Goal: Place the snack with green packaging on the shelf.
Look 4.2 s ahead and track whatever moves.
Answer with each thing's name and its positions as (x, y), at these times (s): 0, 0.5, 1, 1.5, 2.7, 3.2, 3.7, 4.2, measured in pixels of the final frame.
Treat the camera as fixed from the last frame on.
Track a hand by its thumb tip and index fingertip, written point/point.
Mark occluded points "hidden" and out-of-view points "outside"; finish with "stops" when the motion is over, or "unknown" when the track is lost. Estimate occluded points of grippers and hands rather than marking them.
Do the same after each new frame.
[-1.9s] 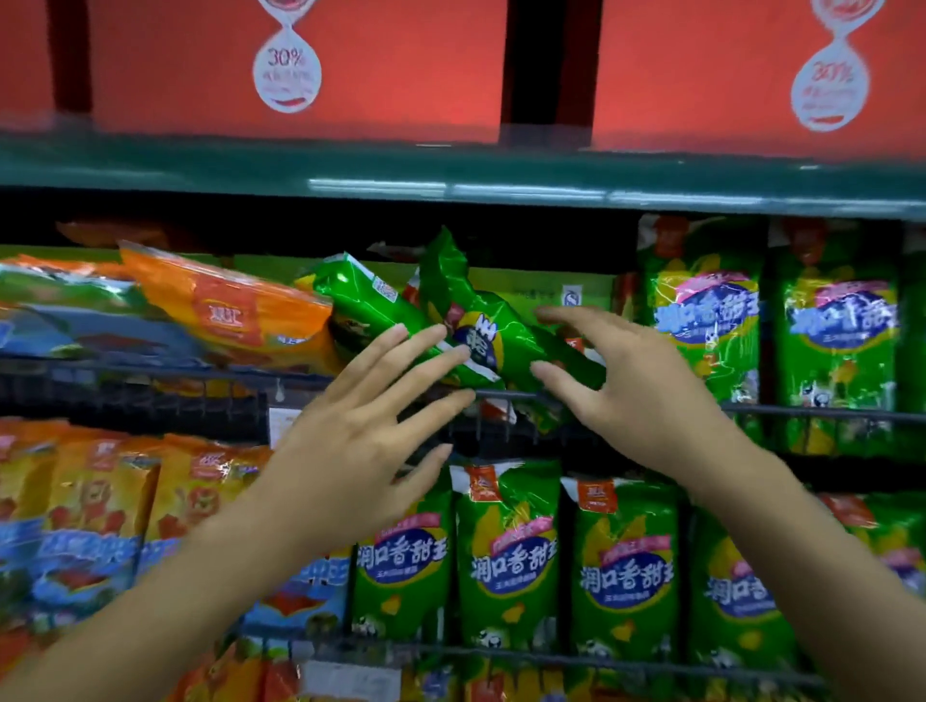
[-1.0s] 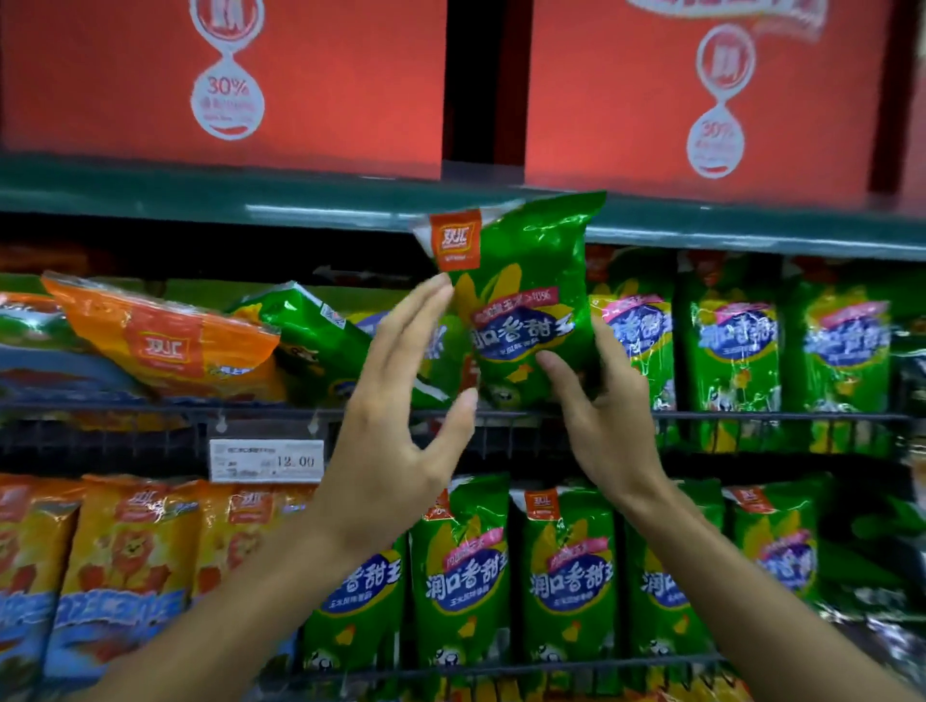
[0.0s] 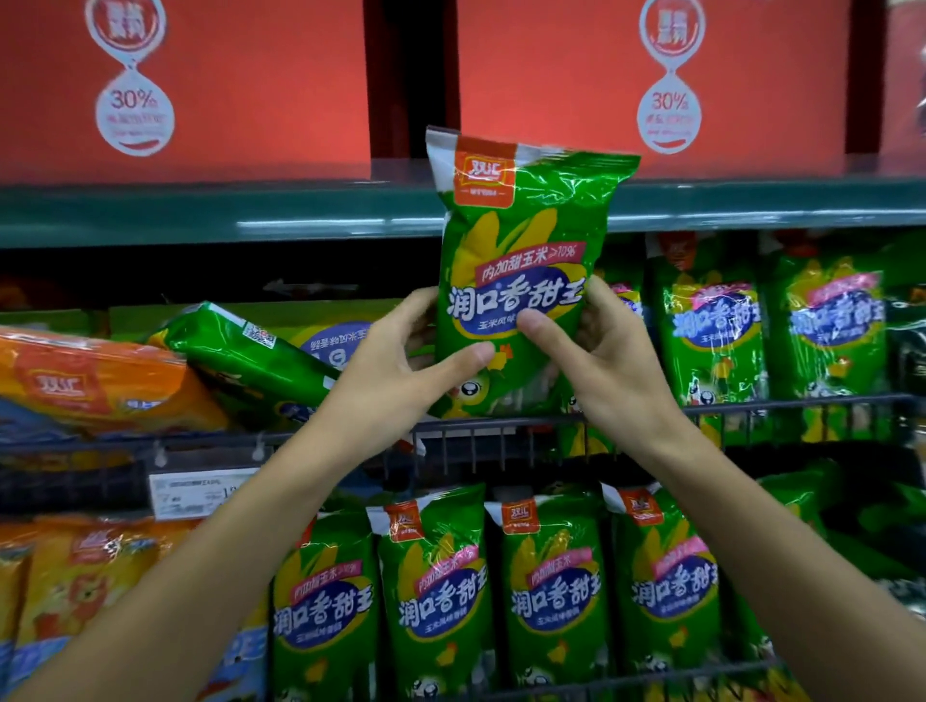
green corn sausage pack: (518, 282) (502, 323) (498, 333) (488, 336) (484, 350) (483, 340) (483, 356) (483, 356)
left hand: (490, 347)/(475, 291) (489, 357)/(478, 331) (486, 351)/(465, 329) (491, 367)/(432, 251) (444, 356)/(448, 268) (524, 408)/(520, 328) (537, 400)/(529, 322) (355, 481)/(370, 422)
right hand: (525, 315)/(528, 285) (511, 354)/(518, 320) (542, 381)/(570, 301) (512, 375)/(543, 289) (514, 407)/(519, 344) (546, 404)/(562, 336) (555, 410)/(567, 341) (515, 445)/(514, 375)

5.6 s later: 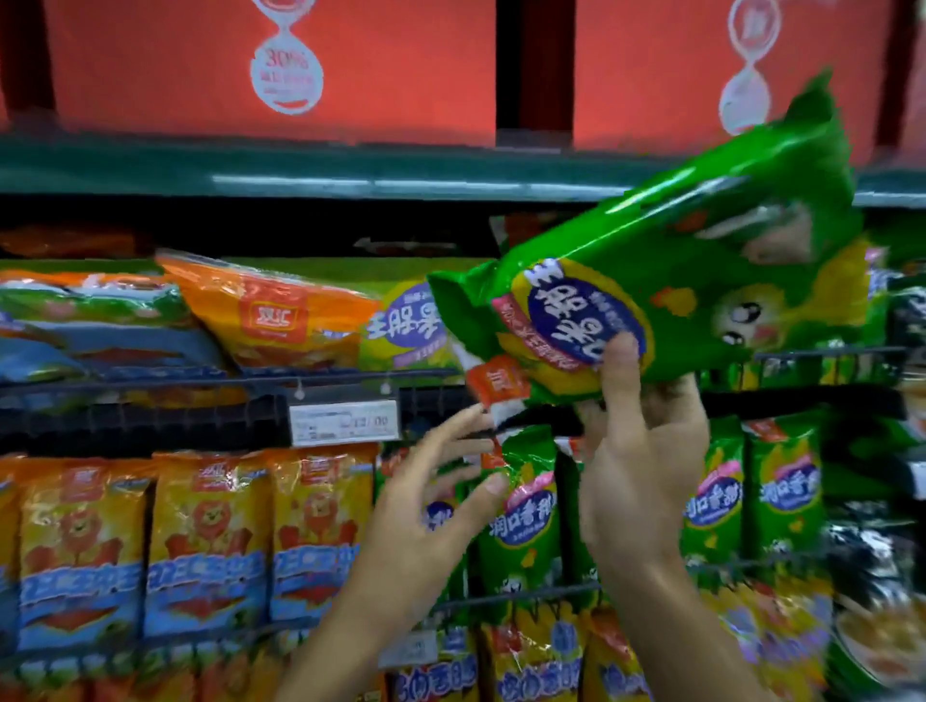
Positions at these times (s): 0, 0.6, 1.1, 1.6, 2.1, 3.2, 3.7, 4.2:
green corn sausage pack: (658, 275) (581, 455) (526, 585) (567, 442) (514, 241) (476, 286) (462, 297) (466, 301)

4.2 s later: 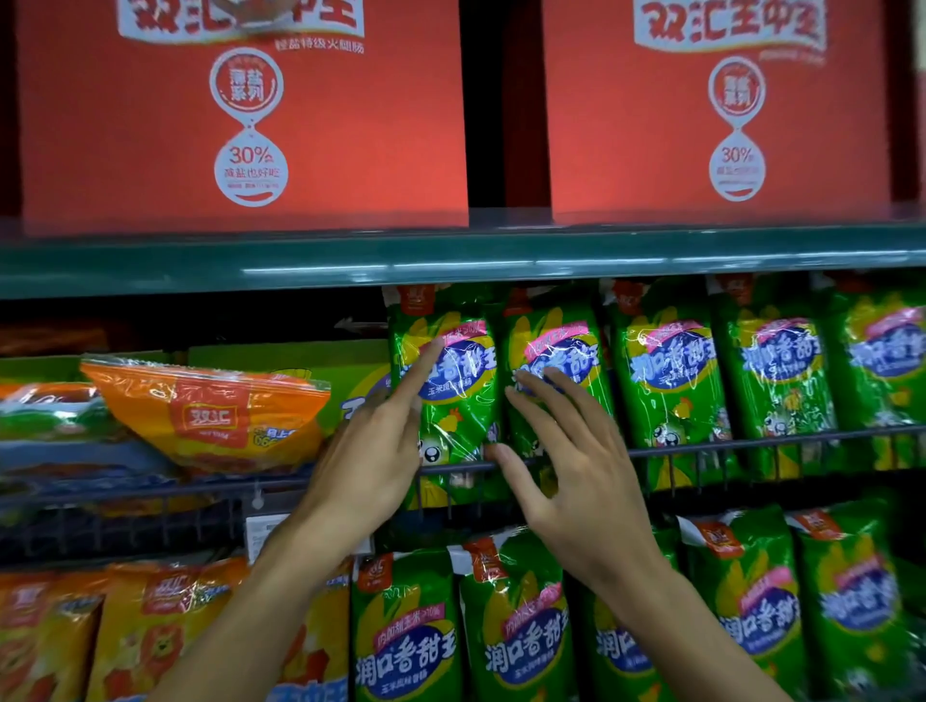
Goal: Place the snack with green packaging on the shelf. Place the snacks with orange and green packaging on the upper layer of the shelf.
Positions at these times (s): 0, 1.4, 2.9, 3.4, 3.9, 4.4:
orange lion sausage pack: (210, 415) (210, 415) (261, 398) (274, 381) (260, 387) (262, 386)
left hand: (422, 404)/(438, 328) (438, 502)/(441, 442) (238, 525)/(170, 409) (238, 444)/(201, 350) (218, 451)/(206, 343) (266, 464)/(277, 392)
right hand: (497, 445)/(512, 390) (543, 494)/(554, 418) (302, 400)/(338, 388) (301, 393)/(339, 379) (292, 395)/(340, 386) (287, 446)/(309, 392)

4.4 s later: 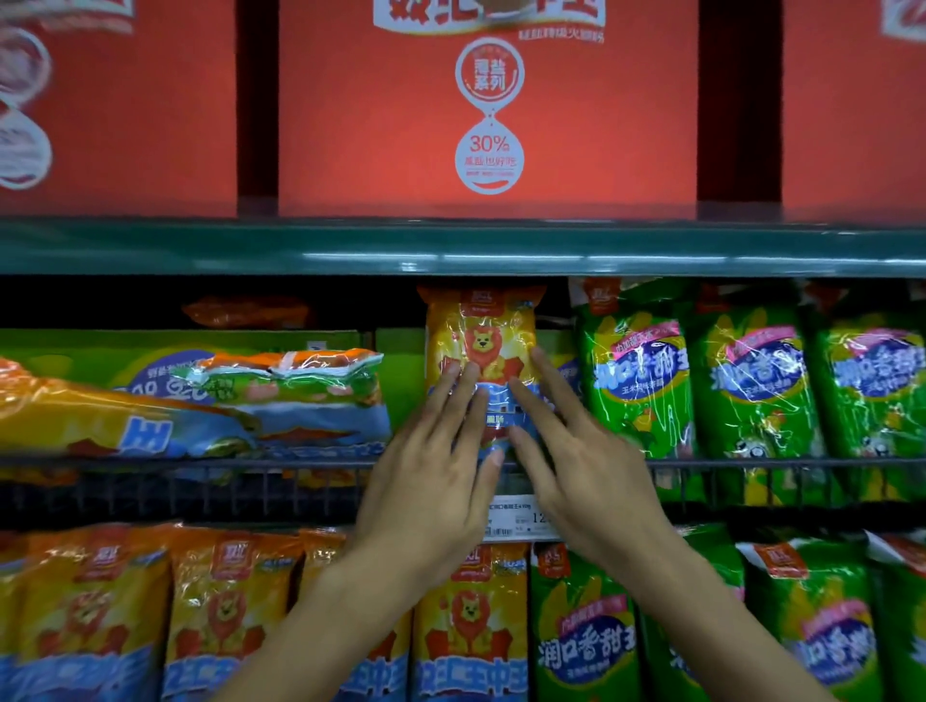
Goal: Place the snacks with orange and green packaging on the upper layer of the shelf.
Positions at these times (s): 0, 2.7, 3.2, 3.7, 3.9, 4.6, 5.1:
orange lion sausage pack: (297, 402) (257, 675) outside (347, 517) (346, 366) (361, 332) (364, 362)
left hand: (504, 445)/(484, 377) outside outside (237, 661)/(242, 571) (224, 511)/(213, 428) (297, 393)/(310, 364) (303, 413)/(294, 338)

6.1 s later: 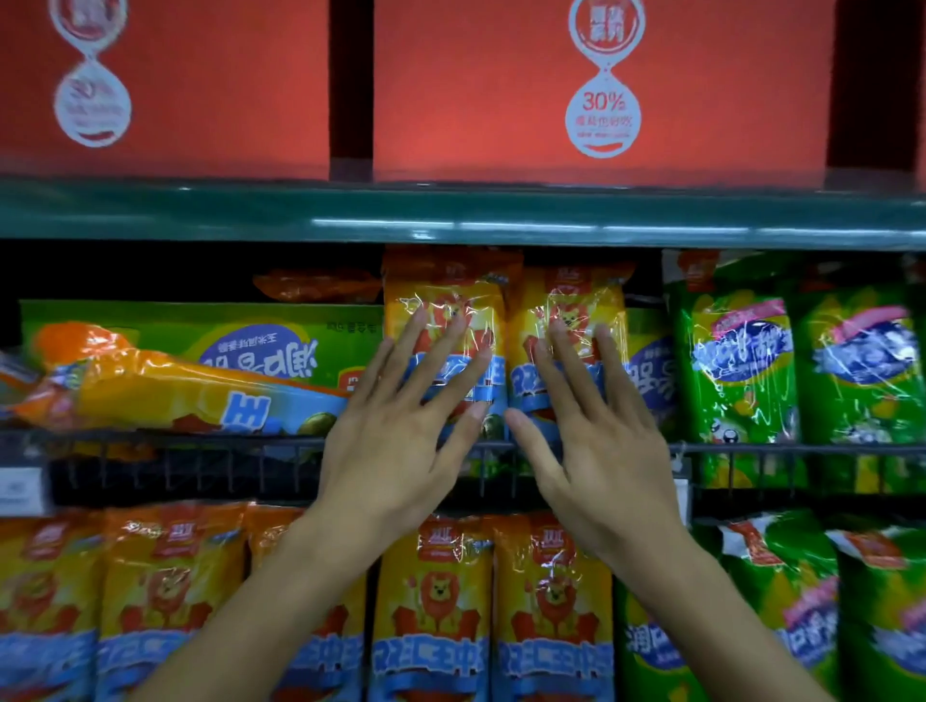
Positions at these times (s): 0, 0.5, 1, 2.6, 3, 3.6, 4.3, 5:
orange lion sausage pack: (174, 391) (174, 391) (129, 392) (195, 683) (85, 487) (215, 282) (238, 348) (228, 355)
left hand: (486, 403)/(488, 342) (314, 520)/(340, 458) (110, 508)/(148, 446) outside (124, 616)/(160, 501) (217, 352)/(233, 317) (228, 402)/(226, 407) (241, 380)/(248, 308)
right hand: (513, 412)/(542, 335) (486, 456)/(487, 373) (217, 449)/(238, 351) outside/(297, 689) (135, 593)/(222, 505) (295, 368)/(348, 289) (302, 396)/(333, 363) (242, 415)/(285, 332)

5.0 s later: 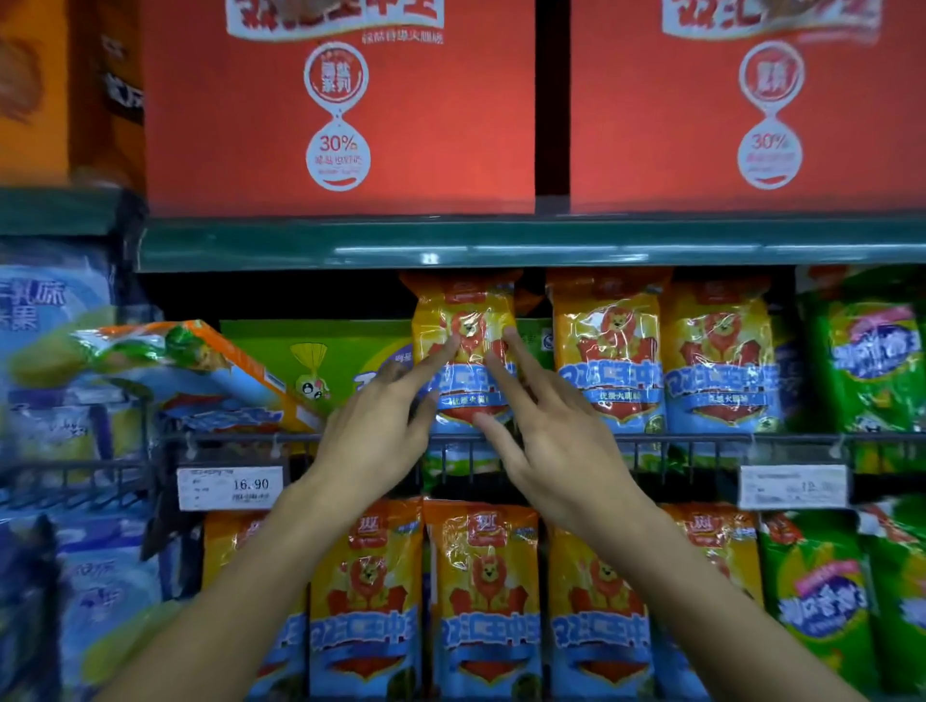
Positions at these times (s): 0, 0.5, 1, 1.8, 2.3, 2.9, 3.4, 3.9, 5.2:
orange lion sausage pack: (195, 376) (195, 376) (195, 376) (246, 273) (224, 332) (198, 403) (238, 365) (253, 295) (258, 364)
left hand: (440, 386)/(454, 324) (435, 425)/(436, 376) (188, 493)/(205, 447) (158, 446)/(141, 354) unknown
right hand: (475, 415)/(486, 344) (493, 437)/(506, 373) (344, 477)/(348, 398) (241, 346)/(293, 304) unknown

